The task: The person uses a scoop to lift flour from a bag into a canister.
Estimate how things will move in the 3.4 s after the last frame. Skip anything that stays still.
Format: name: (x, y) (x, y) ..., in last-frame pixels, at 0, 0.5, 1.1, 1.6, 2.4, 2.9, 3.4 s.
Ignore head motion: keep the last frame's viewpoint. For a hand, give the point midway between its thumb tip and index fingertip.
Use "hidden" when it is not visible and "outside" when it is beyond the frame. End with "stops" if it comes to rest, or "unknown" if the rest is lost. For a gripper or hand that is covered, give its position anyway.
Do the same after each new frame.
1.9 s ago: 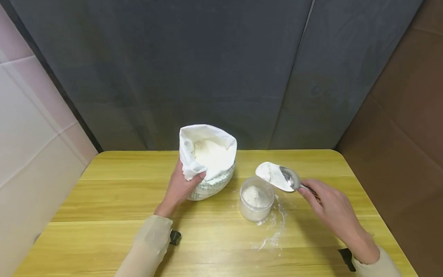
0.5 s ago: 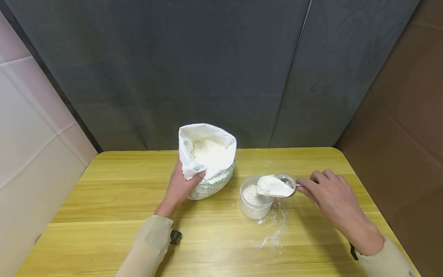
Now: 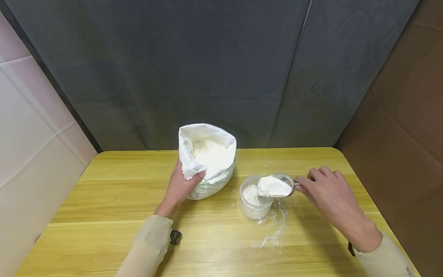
metal scoop: (284, 185) (283, 185) (283, 185) (282, 185) (283, 184) (283, 177) (269, 165)
right hand: (285, 186) (286, 187) (285, 185) (284, 185) (285, 184) (284, 180) (273, 173)

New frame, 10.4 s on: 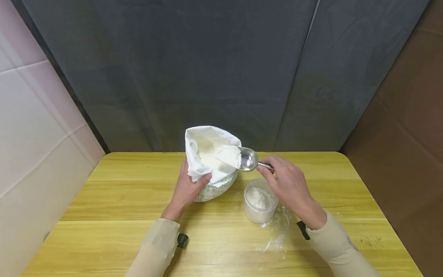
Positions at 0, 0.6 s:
metal scoop: (246, 159) (267, 165)
right hand: (249, 166) (271, 174)

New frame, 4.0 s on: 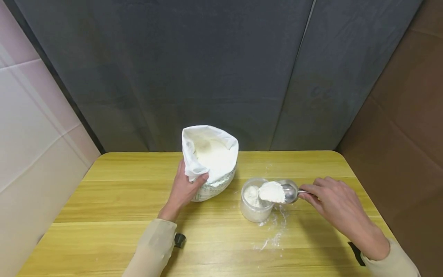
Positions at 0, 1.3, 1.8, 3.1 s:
metal scoop: (287, 192) (284, 192) (285, 190) (281, 183)
right hand: (289, 194) (287, 194) (288, 192) (284, 183)

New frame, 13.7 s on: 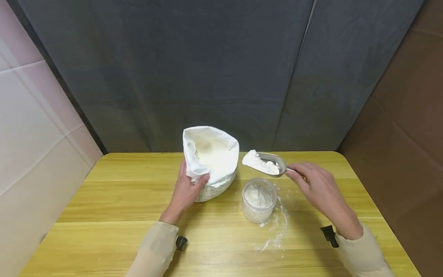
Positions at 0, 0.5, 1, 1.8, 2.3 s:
metal scoop: (273, 165) (283, 176) (286, 185) (282, 189) (281, 191)
right hand: (275, 172) (286, 182) (289, 190) (285, 193) (284, 194)

